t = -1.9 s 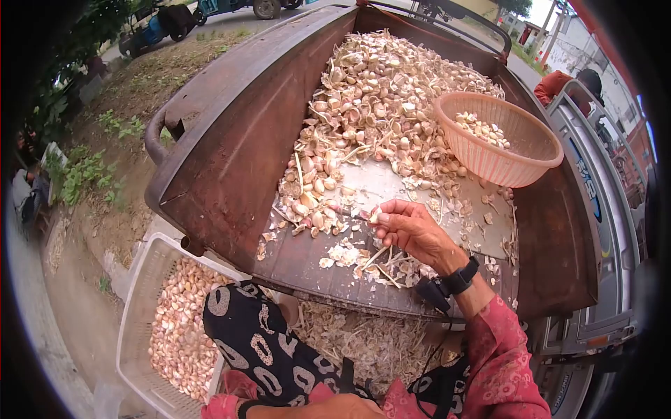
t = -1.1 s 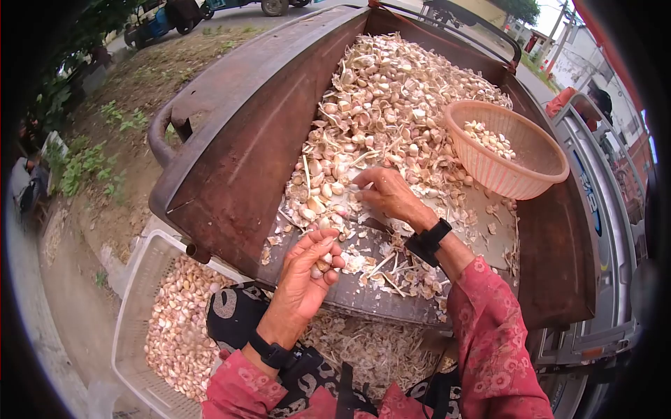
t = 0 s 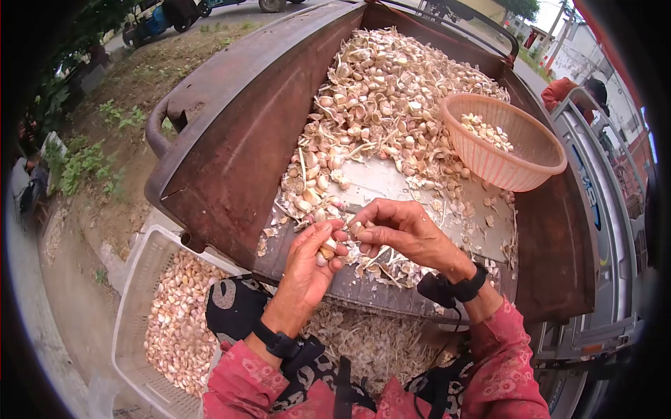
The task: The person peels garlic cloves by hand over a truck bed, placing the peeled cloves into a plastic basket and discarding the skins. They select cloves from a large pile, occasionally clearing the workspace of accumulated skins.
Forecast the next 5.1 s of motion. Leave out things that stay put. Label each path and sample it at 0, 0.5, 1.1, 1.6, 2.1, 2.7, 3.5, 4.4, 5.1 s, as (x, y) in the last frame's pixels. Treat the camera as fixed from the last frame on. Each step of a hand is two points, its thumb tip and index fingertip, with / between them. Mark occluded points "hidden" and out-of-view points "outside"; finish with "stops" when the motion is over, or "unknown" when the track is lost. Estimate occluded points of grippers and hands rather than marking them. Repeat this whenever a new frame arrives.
handful of garlic cloves: (326, 252) (331, 252) (334, 267) (308, 249) (318, 259) (315, 257) hidden hidden hidden
pale garlic clove: hidden hidden hidden hidden hidden hidden hidden (311, 200) (326, 302)
left hand: (330, 227)/(339, 224) (325, 225)/(345, 228) (317, 223)/(347, 229) (301, 222)/(312, 223) (311, 234)/(322, 235) (297, 223)/(321, 222) (348, 235)/(352, 235) (175, 322)/(166, 299) (317, 292)/(329, 289)
right hand: (363, 227)/(356, 233) outside (343, 265)/(325, 248) (349, 208)/(348, 199) outside (333, 241)/(324, 228) (352, 227)/(364, 226) (326, 222)/(326, 213) (342, 232)/(340, 231)

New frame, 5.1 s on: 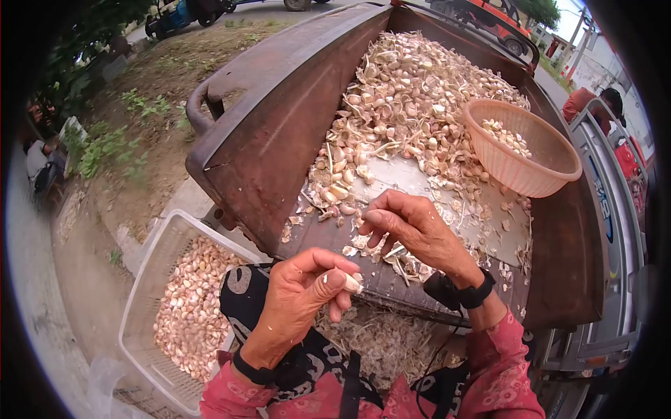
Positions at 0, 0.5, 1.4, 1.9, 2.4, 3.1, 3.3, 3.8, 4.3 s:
large white garlic clove: hidden hidden hidden (416, 270) (524, 148) hidden hidden hidden hidden
papery garlic piece: hidden hidden hidden (347, 194) (351, 208) (409, 317) (414, 334) (430, 385) (340, 246)
left hand: (344, 272)/(354, 271) outside (343, 202)/(339, 190) (348, 196)/(346, 190) (352, 210)/(357, 205) (400, 314)/(408, 291) (412, 415)/(425, 392) (415, 346)/(417, 327) (320, 227)/(333, 229)
right hand: (369, 219)/(367, 220) (347, 201)/(346, 193) outside (415, 286)/(421, 263) (521, 147)/(511, 135) (411, 324)/(418, 298) outside (433, 380)/(445, 371) (352, 247)/(346, 232)

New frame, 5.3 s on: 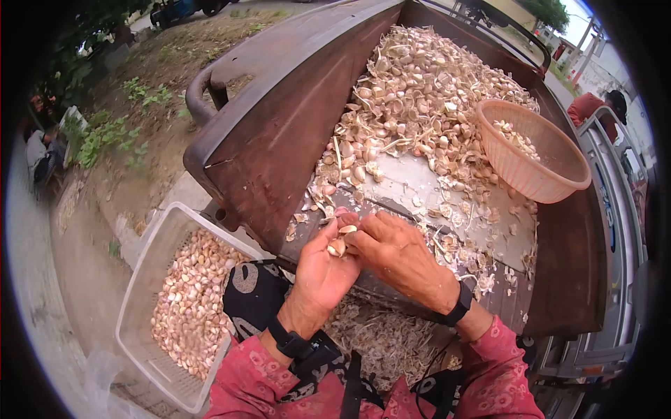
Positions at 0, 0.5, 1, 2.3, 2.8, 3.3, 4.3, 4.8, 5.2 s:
handful of garlic cloves: (337, 247) (355, 256) (324, 241) (313, 241) (335, 242) hidden hidden hidden hidden
unpeeled garlic clove: hidden hidden hidden hidden hidden (382, 231) (397, 239) hidden hidden
left hand: (330, 222)/(348, 216) (355, 231)/(365, 233) (317, 215)/(330, 214) (307, 223)/(317, 217) (331, 213)/(343, 218) (370, 219)/(371, 217) (394, 238)/(399, 242) outside unknown
right hand: (365, 253)/(352, 238) (551, 140)/(539, 132) (339, 198)/(327, 189) (354, 211)/(355, 205) (378, 173)/(380, 167) (381, 236)/(374, 225) (413, 230)/(392, 224) (382, 180)/(378, 173) unknown

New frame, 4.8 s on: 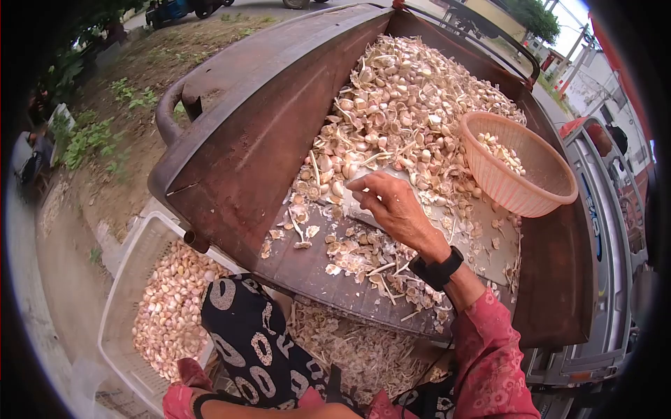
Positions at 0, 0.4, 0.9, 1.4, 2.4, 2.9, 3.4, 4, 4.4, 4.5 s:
handful of garlic cloves: hidden hidden (328, 259) (330, 263) (312, 258) (305, 248) (315, 249) (284, 315) (245, 399) outside
white garlic clove: hidden hidden hidden hidden hidden hidden (347, 234) (324, 312) (293, 410) outside
plump unpeeled garlic clove: hidden hidden hidden hidden hidden hidden hidden hidden (369, 210) (385, 226)

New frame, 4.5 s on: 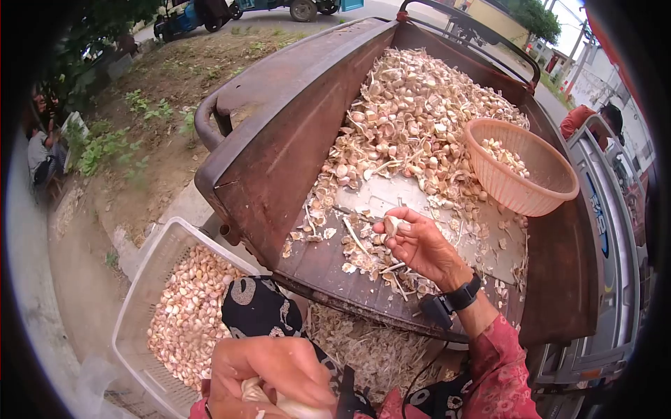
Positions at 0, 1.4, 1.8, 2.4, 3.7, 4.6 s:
plump unpeeled garlic clove: (395, 224) hidden (468, 308) hidden hidden (331, 222)

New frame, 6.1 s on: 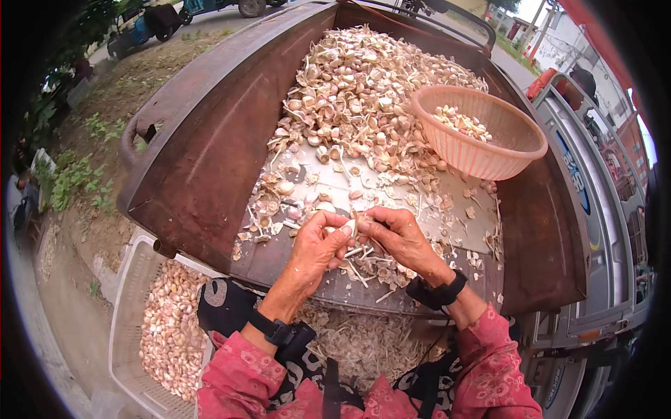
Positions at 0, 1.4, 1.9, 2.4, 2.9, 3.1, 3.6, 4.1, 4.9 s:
pale garlic clove: (349, 227) (356, 257) hidden hidden hidden hidden hidden hidden hidden
small white garlic clove: hidden hidden hidden (362, 196) (330, 249) hidden hidden hidden hidden
a few garlic cloves: hidden hidden hidden hidden (327, 266) (317, 253) (320, 278) (311, 275) (299, 272)
tan garlic piece: hidden hidden hidden hidden hidden hidden (349, 264) (330, 260) (309, 255)
left hand: (349, 225)/(347, 224) (365, 254)/(362, 248) (373, 258)/(378, 246) (348, 234)/(355, 235) (319, 228)/(342, 238) (320, 229)/(329, 228) (348, 279)/(339, 250) outside (296, 238)/(308, 243)
right hand: (361, 227)/(358, 227) (372, 265)/(360, 242) (436, 138)/(429, 115) (364, 200)/(360, 195) (350, 214)/(343, 200) (330, 193)/(327, 186) (369, 267)/(358, 252) outside (349, 225)/(342, 210)

